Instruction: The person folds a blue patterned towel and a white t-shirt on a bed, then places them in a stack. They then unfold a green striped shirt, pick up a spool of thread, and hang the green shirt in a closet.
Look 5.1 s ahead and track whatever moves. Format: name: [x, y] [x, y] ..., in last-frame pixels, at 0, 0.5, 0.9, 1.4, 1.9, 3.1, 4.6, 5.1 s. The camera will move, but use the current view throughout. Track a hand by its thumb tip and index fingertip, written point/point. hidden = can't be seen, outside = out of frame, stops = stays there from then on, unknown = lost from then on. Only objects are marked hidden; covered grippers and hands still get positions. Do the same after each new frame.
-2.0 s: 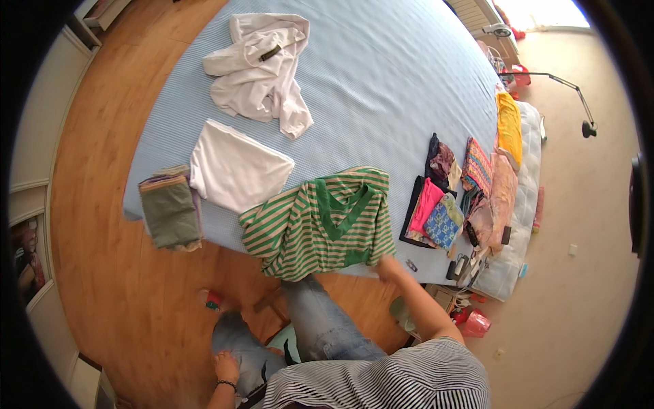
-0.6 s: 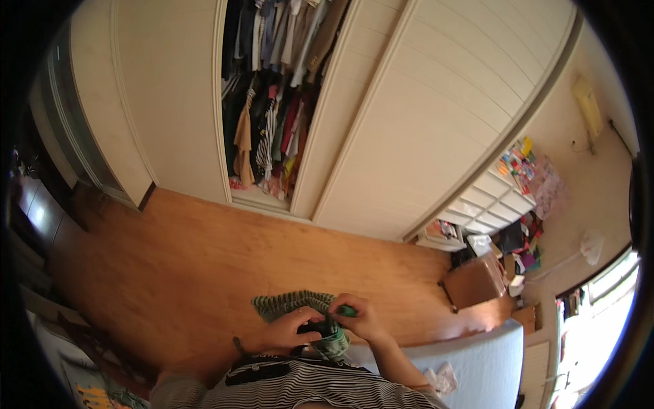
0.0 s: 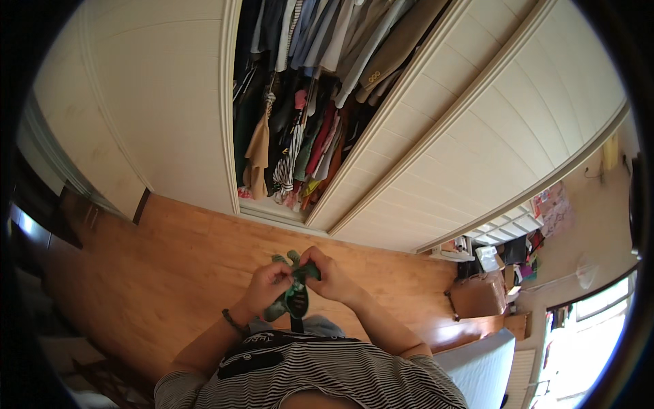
green striped shirt: [293, 289] [274, 171] [276, 150] [249, 147] [251, 158] [252, 150] [286, 134] [310, 151]
pale green clothes hanger: hidden hidden hidden hidden hidden [293, 139] [289, 154] [309, 160]
left hand: [291, 279]/[292, 277] [245, 192]/[247, 178] [235, 168]/[244, 158] [242, 163]/[251, 156] [239, 161]/[247, 157] [240, 151]/[245, 145] [265, 143]/[271, 135] [286, 147]/[291, 141]
right hand: [309, 276]/[307, 263] [303, 177]/[300, 169] [311, 181]/[307, 173] [303, 103]/[310, 101] [264, 92]/[269, 89] [300, 154]/[303, 151] [292, 157]/[294, 155] [314, 162]/[313, 165]

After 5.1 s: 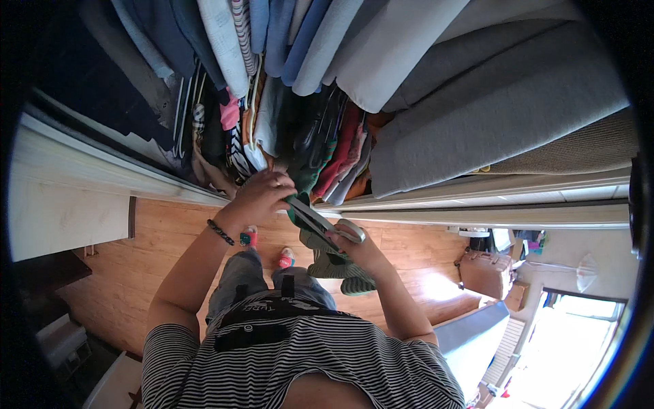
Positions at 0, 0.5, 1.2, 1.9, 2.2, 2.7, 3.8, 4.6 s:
green striped shirt: [325, 245] [319, 239] [280, 190] [299, 149] [290, 155] [290, 155] hidden hidden
pale green clothes hanger: [322, 225] [320, 227] [290, 149] hidden hidden hidden hidden hidden
left hand: [285, 206]/[291, 194] [289, 193]/[293, 183] [261, 175]/[263, 170] [234, 212]/[234, 210] [244, 210]/[247, 206] [298, 134]/[308, 112] [297, 249]/[302, 245] [374, 302]/[373, 298]
right hand: [330, 235]/[328, 229] [320, 240]/[321, 234] [287, 149]/[284, 156] [317, 95]/[331, 85] [310, 94]/[330, 77] [258, 225]/[265, 211] [312, 377]/[310, 375] [292, 386]/[289, 384]

